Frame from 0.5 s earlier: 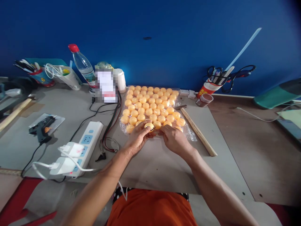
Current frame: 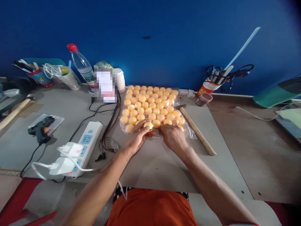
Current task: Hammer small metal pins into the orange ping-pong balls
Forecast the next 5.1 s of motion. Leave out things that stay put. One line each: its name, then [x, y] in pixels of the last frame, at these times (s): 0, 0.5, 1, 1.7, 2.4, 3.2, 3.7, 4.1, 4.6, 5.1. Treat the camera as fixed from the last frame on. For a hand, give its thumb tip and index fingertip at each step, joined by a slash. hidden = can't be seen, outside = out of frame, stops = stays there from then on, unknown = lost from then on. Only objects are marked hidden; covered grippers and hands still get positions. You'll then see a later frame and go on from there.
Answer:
left hand: [152, 126]/[151, 122] [152, 127]/[152, 122] [150, 125]/[149, 120] [155, 132]/[153, 121] [158, 134]/[155, 123] [158, 134]/[156, 123] stops
right hand: [163, 131]/[162, 133] [162, 129]/[160, 125] [158, 128]/[157, 127] [164, 129]/[163, 130] [161, 128]/[161, 127] [158, 132]/[159, 132] [157, 133]/[158, 134] stops

